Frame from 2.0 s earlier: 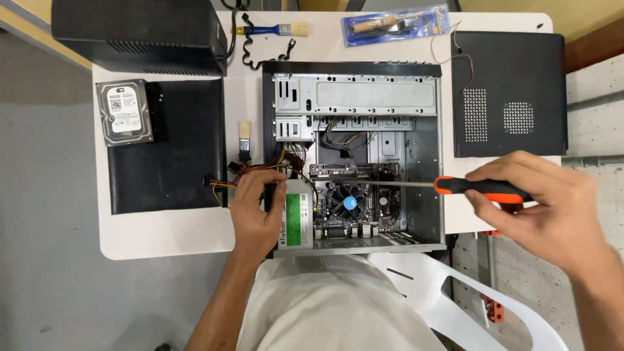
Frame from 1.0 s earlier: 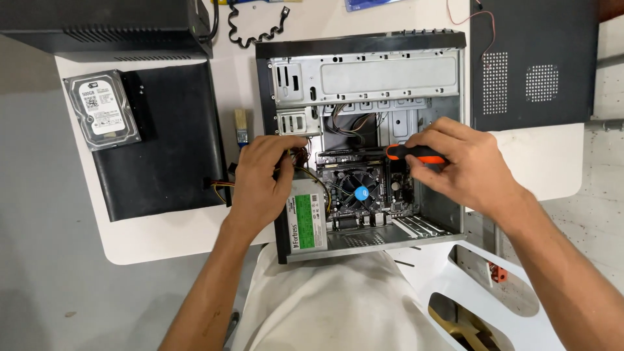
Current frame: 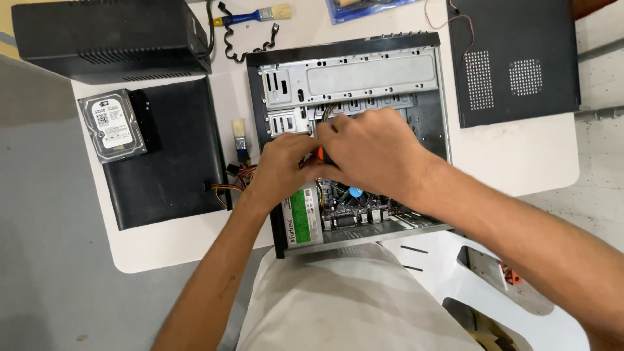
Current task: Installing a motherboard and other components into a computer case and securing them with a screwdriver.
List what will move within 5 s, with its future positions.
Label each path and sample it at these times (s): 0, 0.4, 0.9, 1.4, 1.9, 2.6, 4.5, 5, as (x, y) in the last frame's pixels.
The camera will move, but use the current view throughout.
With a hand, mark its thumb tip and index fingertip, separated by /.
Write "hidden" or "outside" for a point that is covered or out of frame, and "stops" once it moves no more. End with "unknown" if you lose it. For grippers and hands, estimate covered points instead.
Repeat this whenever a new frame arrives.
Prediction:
left hand: (323, 161)/(319, 150) (324, 159)/(325, 155) (316, 156)/(321, 150) (325, 155)/(336, 147) (338, 162)/(332, 152) (168, 99)/(165, 88) (387, 199)/(393, 196) (409, 198)/(410, 195)
right hand: (318, 174)/(330, 146) (316, 169)/(324, 147) (330, 173)/(312, 151) (342, 151)/(326, 134) (325, 168)/(337, 135) (326, 170)/(320, 145) unknown

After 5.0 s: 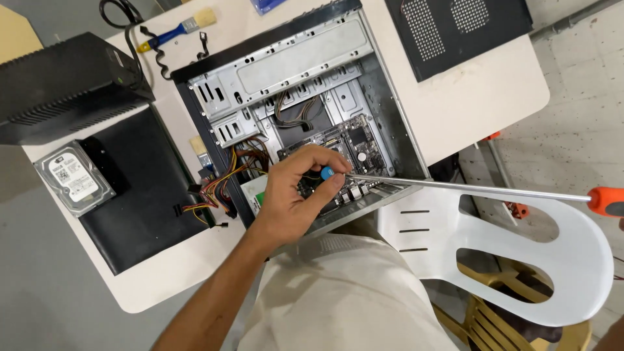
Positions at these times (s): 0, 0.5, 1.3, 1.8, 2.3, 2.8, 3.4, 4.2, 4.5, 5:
orange and black screwdriver: hidden hidden (436, 162) (426, 162) (424, 162) (424, 161) (415, 173) (402, 173) (408, 184) (408, 186)
left hand: (344, 175)/(346, 171) (323, 134)/(327, 140) (334, 139)/(323, 141) (338, 141)/(324, 135) (337, 142)/(325, 141) (339, 144)/(325, 133) (378, 185)/(383, 155) (396, 184)/(392, 176) (398, 185)/(403, 183) (399, 188)/(404, 183)

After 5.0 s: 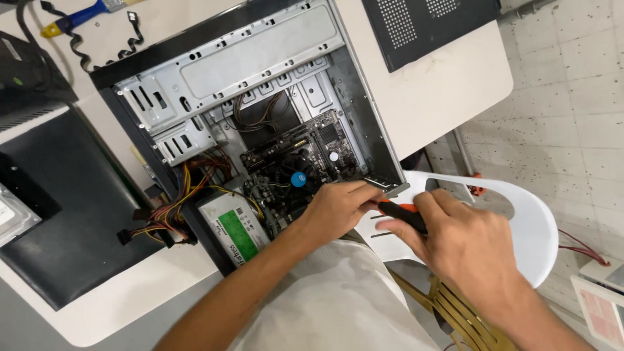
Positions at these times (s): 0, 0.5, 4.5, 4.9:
orange and black screwdriver: (386, 206) (378, 206) hidden (520, 189)
left hand: (375, 201)/(381, 197) (356, 201)/(383, 184) (397, 221)/(391, 214) (338, 165)/(330, 149)
right hand: (385, 232)/(415, 215) (414, 240)/(385, 210) unknown

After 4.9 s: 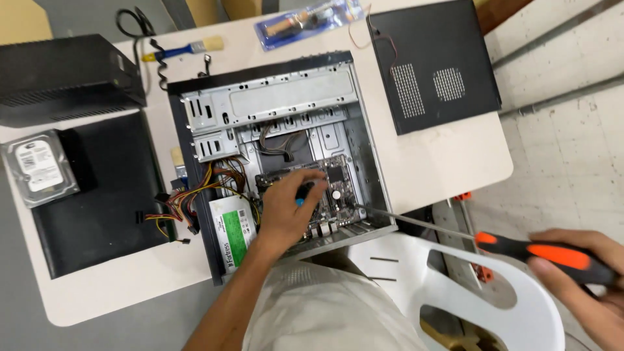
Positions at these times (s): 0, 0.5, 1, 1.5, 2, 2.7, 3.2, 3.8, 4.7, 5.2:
orange and black screwdriver: (483, 240) (404, 218) (396, 213) (397, 212) (385, 218) (391, 221) (385, 214) (382, 215) (449, 234) hidden
left hand: (327, 186)/(326, 177) (327, 172)/(323, 159) (323, 176)/(320, 158) (329, 172)/(321, 158) (377, 221)/(379, 219) (380, 225)/(376, 221) (374, 219)/(376, 221) (374, 220)/(374, 221) (417, 225)/(427, 223) (247, 269)/(251, 261)
right hand: (536, 263)/(536, 241) (422, 234)/(431, 216) (412, 226)/(422, 210) (412, 227)/(423, 211) (387, 235)/(401, 212) (383, 224)/(418, 225) (386, 240)/(389, 197) (387, 226)/(391, 204) (449, 245)/(440, 229) (383, 186)/(383, 174)

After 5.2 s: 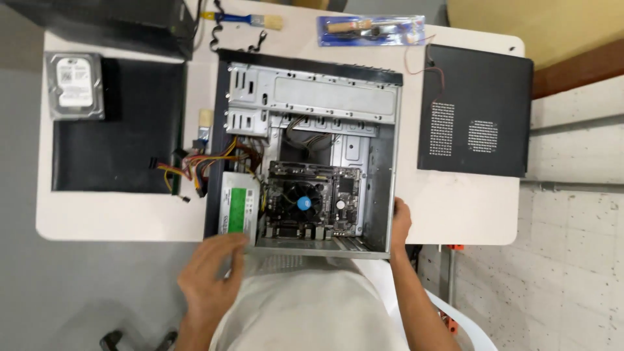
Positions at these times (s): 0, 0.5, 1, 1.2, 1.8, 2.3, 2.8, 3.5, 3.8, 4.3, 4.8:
left hand: (241, 247)/(248, 241) (152, 204)/(143, 194) (148, 177)/(139, 153) (129, 178)/(126, 151) (209, 195)/(214, 178) (308, 154)/(301, 150) (287, 141)/(284, 135) (299, 153)/(303, 165) (280, 162)/(281, 142) (78, 70)/(13, 55) (94, 89)/(7, 58)
right hand: (386, 208)/(390, 197) (421, 183)/(427, 177) (301, 194)/(300, 187) (282, 182)/(287, 168) (301, 161)/(303, 158) (298, 164)/(298, 144) (317, 166)/(324, 150) (423, 137)/(416, 128) (446, 90)/(448, 78) (287, 15)/(279, 0) (70, 67)/(66, 58)

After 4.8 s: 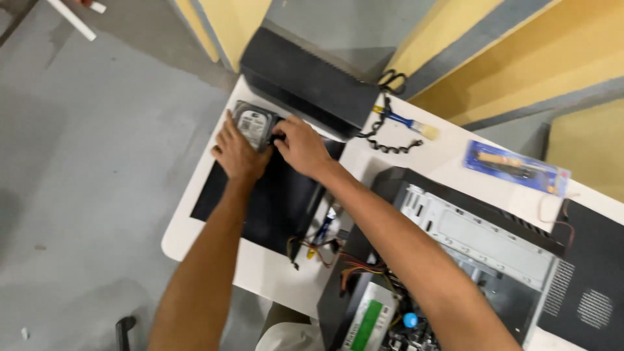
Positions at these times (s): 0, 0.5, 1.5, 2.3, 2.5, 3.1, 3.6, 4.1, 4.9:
hard disk drive: (253, 127) (250, 127) (229, 262) (237, 276) (312, 304) (478, 307) (497, 296) (486, 294) (497, 286)
blue-handled paintbrush: (326, 226) (326, 226) (324, 236) (514, 224) (605, 328) (492, 332) (501, 329) (509, 336) (509, 336)
left hand: (272, 151)/(226, 112) (262, 150)/(223, 115) (212, 269)/(227, 251) (212, 287)/(241, 276) (300, 334)/(323, 307) (532, 333)/(487, 298) (546, 328)/(514, 287) (531, 321)/(508, 284) (551, 328)/(512, 272)
right hand: (279, 143)/(278, 134) (255, 121)/(255, 119) (334, 220)/(343, 224) (508, 252)/(515, 228) (588, 340)/(595, 335) (483, 346)/(494, 336) outside/(507, 340) outside outside/(487, 341)

